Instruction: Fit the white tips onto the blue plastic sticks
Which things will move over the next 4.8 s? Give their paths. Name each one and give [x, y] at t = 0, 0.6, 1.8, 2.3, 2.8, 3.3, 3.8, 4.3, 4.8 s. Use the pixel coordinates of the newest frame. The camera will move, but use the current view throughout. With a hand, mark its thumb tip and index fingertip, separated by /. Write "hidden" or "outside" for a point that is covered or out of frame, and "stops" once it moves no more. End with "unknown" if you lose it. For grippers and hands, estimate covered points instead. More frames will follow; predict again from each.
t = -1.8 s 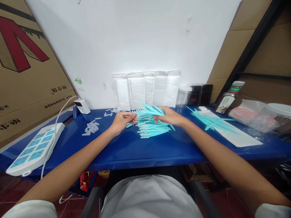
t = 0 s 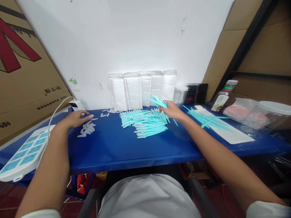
bunch of blue plastic sticks: [159, 102] [159, 101] [156, 106] [155, 105] [156, 105] [154, 107] [152, 109] [152, 112] [152, 114]
handful of white tips: [87, 129] [97, 123] [113, 117] [116, 114] [120, 113] hidden hidden hidden hidden
left hand: [95, 117]/[89, 115] [112, 119]/[107, 109] [121, 118]/[118, 120] [125, 105]/[122, 113] [124, 108]/[122, 111] [134, 111]/[137, 116] [138, 117]/[141, 120] [140, 122]/[139, 128] [141, 124]/[138, 130]
right hand: [159, 108]/[161, 110] [159, 107]/[160, 109] [154, 111]/[157, 112] [153, 110]/[157, 114] [153, 110]/[157, 113] [152, 112]/[156, 114] [150, 114]/[154, 115] [150, 120]/[153, 120] [152, 123]/[156, 122]

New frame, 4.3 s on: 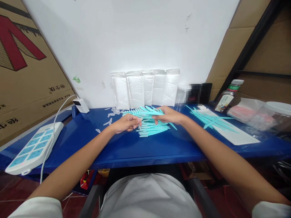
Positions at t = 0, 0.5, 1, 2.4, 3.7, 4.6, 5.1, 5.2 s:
bunch of blue plastic sticks: [154, 111] [154, 114] [151, 116] [158, 107] [160, 105] [156, 108] stops
left hand: [142, 121]/[141, 128] [143, 124]/[140, 130] [145, 125]/[142, 131] [135, 135]/[128, 135] [134, 126]/[128, 129] [141, 129]/[131, 133] [143, 123]/[136, 128] [143, 122]/[136, 127]
right hand: [152, 120]/[155, 120] [154, 122]/[158, 122] [149, 125]/[153, 122] [155, 116]/[156, 112] [155, 111]/[159, 113] [152, 120]/[155, 117] [151, 118]/[154, 117] [151, 117]/[154, 116]

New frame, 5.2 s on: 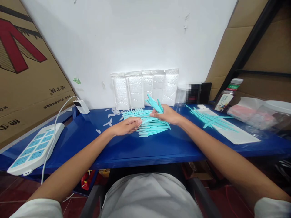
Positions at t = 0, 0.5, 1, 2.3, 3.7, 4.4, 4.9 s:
bunch of blue plastic sticks: [156, 106] [162, 100] [160, 102] [157, 107] stops
left hand: [143, 122]/[136, 127] [135, 113]/[132, 118] [135, 112]/[137, 113] [134, 114]/[137, 113] [144, 118]/[143, 118] [135, 114]/[138, 113] [132, 113]/[134, 117]
right hand: [150, 116]/[153, 116] [159, 105]/[163, 108] [155, 107]/[161, 111] [153, 112]/[158, 117] [156, 107]/[160, 112] stops

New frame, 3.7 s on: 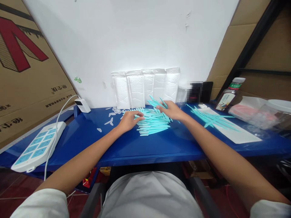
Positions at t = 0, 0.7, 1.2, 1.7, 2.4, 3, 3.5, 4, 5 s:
bunch of blue plastic sticks: [158, 104] [159, 104] [158, 104] [158, 104] [156, 108] [155, 110] [161, 103] [160, 102] [157, 105]
left hand: [145, 117]/[144, 117] [136, 113]/[139, 112] [132, 112]/[135, 116] [140, 113]/[139, 115] [143, 116]/[141, 119] [145, 117]/[142, 122] [140, 113]/[139, 115] [137, 112]/[138, 110] [139, 111]/[138, 114]
right hand: [156, 106]/[161, 111] [156, 108]/[161, 113] [156, 108]/[161, 113] [155, 109]/[160, 114] [154, 115]/[157, 118] [150, 119]/[153, 120] [159, 105]/[162, 110] [158, 107]/[160, 112] [155, 111]/[155, 115]

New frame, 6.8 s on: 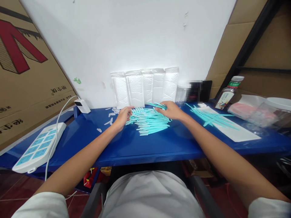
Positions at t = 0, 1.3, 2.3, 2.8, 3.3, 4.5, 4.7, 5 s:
left hand: [133, 110]/[136, 108] [135, 109]/[134, 110] [138, 112]/[137, 110] [142, 118]/[142, 116] [142, 115]/[143, 114] [114, 126]/[111, 124] [117, 121]/[113, 121] [130, 111]/[129, 110]
right hand: [155, 109]/[160, 112] [154, 109]/[159, 116] [154, 111]/[158, 118] [150, 116]/[155, 122] [159, 103]/[161, 110] [160, 105]/[160, 109] [160, 105]/[160, 110] [156, 106]/[160, 114]

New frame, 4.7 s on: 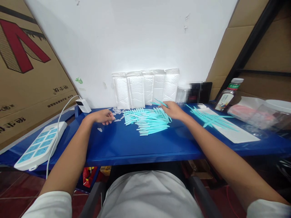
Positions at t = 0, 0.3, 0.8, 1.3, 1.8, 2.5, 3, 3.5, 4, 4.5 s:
bunch of blue plastic sticks: [161, 104] [162, 105] [161, 106] [157, 110] [168, 100] [166, 105] [165, 108] [163, 109] [162, 110] [159, 112]
single blue plastic stick: hidden [151, 106] [148, 110] [148, 117] hidden hidden hidden hidden hidden hidden
single blue plastic stick: hidden hidden hidden hidden hidden [155, 105] [151, 109] [147, 112] [148, 113] [147, 117]
left hand: [118, 121]/[113, 121] [131, 111]/[130, 110] [136, 114]/[137, 113] [142, 119]/[141, 119] [142, 115]/[142, 114] [119, 123]/[117, 121] [131, 113]/[130, 112] [138, 114]/[137, 112] [140, 115]/[139, 113] [144, 120]/[143, 118]
right hand: [161, 106]/[161, 110] [157, 107]/[160, 114] [155, 110]/[159, 116] [152, 115]/[157, 120] [163, 102]/[167, 106] [159, 107]/[160, 110] [156, 110]/[157, 115] [154, 114]/[155, 117] [154, 115]/[156, 119] [150, 119]/[150, 122]

